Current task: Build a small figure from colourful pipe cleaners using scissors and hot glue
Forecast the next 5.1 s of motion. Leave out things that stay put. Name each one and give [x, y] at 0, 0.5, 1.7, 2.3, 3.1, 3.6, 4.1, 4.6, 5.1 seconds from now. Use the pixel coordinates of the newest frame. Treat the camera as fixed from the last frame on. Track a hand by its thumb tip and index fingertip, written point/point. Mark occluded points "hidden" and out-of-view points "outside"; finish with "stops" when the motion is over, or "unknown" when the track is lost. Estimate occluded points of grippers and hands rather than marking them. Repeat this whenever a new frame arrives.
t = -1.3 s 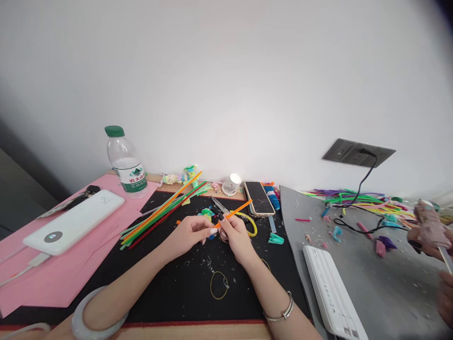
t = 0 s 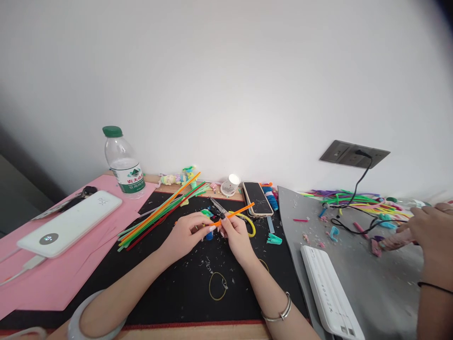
left hand: [213, 227]/[215, 230] [214, 229]/[215, 230] [209, 218]/[212, 216] [212, 226]/[217, 230] [216, 230]/[215, 230] [217, 235]/[218, 232] [216, 232]/[218, 229] [214, 225]/[214, 223] [213, 223]/[215, 222]

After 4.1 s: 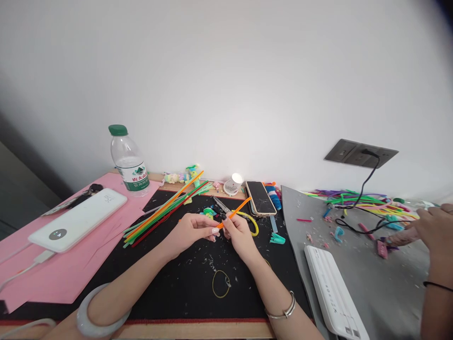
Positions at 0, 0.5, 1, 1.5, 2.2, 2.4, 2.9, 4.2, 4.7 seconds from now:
orange pipe cleaner: [231, 215] [234, 214] [232, 214] [233, 214] [227, 214] [228, 215] [210, 196] [206, 189] [212, 196]
scissors with red and yellow handles: [236, 215] [236, 215] [236, 215] [236, 215] [236, 215] [236, 215] [233, 215] [225, 222] [221, 225]
left hand: [219, 230]/[222, 227] [218, 224]/[218, 221] [216, 222]/[219, 221] [218, 223]/[215, 234] [221, 233]/[214, 244] [221, 234]/[219, 240] [209, 211]/[209, 213] [199, 205]/[197, 204] [205, 211]/[202, 210]
right hand: [223, 216]/[227, 230] [226, 214]/[227, 228] [225, 213]/[228, 227] [226, 213]/[228, 228] [218, 221]/[222, 232] [222, 219]/[225, 230] [237, 224]/[236, 214] [221, 229]/[232, 231] [217, 234]/[230, 234]

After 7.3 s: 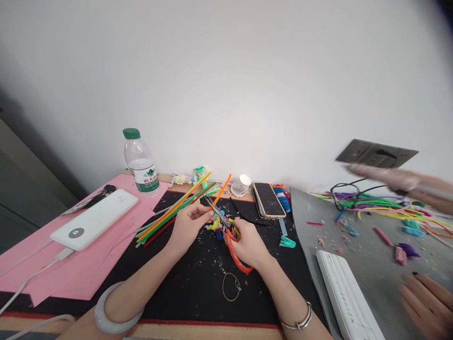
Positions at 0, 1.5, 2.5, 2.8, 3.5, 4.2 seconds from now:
orange pipe cleaner: [219, 195] [224, 223] [221, 219] [219, 218] [219, 214] [220, 208]
scissors with red and yellow handles: [227, 227] [243, 218] stops
pink hot glue gun: [393, 178] [393, 178] [393, 178] [393, 178] [304, 214] [305, 209]
left hand: [215, 212]/[211, 212] [224, 230]/[224, 227] [221, 218]/[216, 217] [220, 216]/[215, 215] [220, 217]/[216, 214] [218, 217]/[218, 206]
right hand: [230, 234]/[237, 237] [229, 228]/[224, 226] [233, 224]/[224, 223] [233, 224]/[225, 222] [310, 223]/[315, 215] [310, 223]/[316, 211]

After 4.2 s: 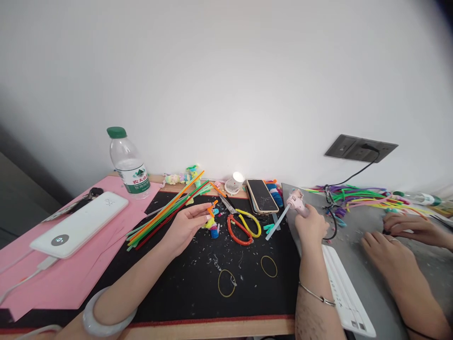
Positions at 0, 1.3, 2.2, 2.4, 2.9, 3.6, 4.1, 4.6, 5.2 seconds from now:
pink hot glue gun: [297, 203] [244, 213] [241, 214] [241, 214] [242, 213] [244, 213] [239, 215] [241, 213] [238, 216]
left hand: [211, 216]/[212, 204] [210, 212]/[208, 211] [208, 213]/[209, 214] [206, 212]/[208, 213] [203, 210]/[205, 211] [203, 211]/[206, 212] [204, 212]/[207, 213] [202, 210]/[205, 210] [205, 213]/[208, 214]
right hand: [302, 217]/[307, 205] [237, 222]/[236, 219] [236, 223]/[230, 218] [236, 223]/[231, 217] [237, 222]/[235, 218] [239, 222]/[233, 214] [237, 224]/[232, 220] [238, 221]/[234, 217] [235, 225]/[230, 222]

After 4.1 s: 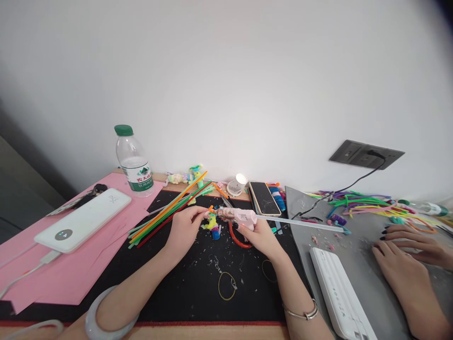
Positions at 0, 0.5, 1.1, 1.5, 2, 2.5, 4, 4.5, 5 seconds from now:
orange pipe cleaner: [211, 210] [211, 208] [211, 211] [210, 209] [211, 209] [211, 209] [212, 209] [210, 206] [220, 216]
pink hot glue gun: [242, 217] [244, 215] [241, 218] [242, 216] [243, 216] [243, 216] [293, 208] [289, 211] [296, 219]
left hand: [206, 213]/[210, 213] [205, 210]/[207, 211] [208, 213]/[210, 215] [204, 210]/[207, 211] [206, 211]/[209, 212] [205, 211]/[208, 212] [209, 209]/[207, 210] [207, 207]/[206, 208] [216, 216]/[215, 216]
right hand: [239, 226]/[234, 222] [240, 223]/[236, 219] [237, 227]/[232, 224] [240, 224]/[234, 221] [239, 225]/[234, 222] [241, 225]/[235, 220] [293, 217]/[301, 212] [293, 212]/[291, 206] [229, 223]/[223, 217]

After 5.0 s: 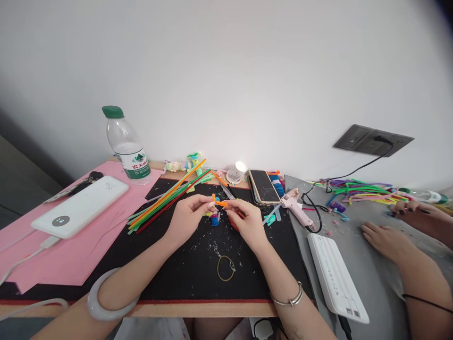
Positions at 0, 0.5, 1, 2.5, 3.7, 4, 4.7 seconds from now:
orange pipe cleaner: [219, 202] [221, 204] [220, 206] [222, 211] [220, 212] [220, 213] [222, 210]
left hand: [215, 202]/[214, 202] [217, 205]/[217, 206] [216, 208]/[218, 210] [216, 213]/[217, 222] [212, 217]/[216, 224] [215, 216]/[216, 224] [218, 212]/[215, 223]
right hand: [228, 210]/[222, 204] [228, 209]/[221, 208] [228, 211]/[223, 214] [229, 215]/[227, 220] [226, 217]/[224, 223] [226, 217]/[225, 223] [227, 216]/[227, 221]

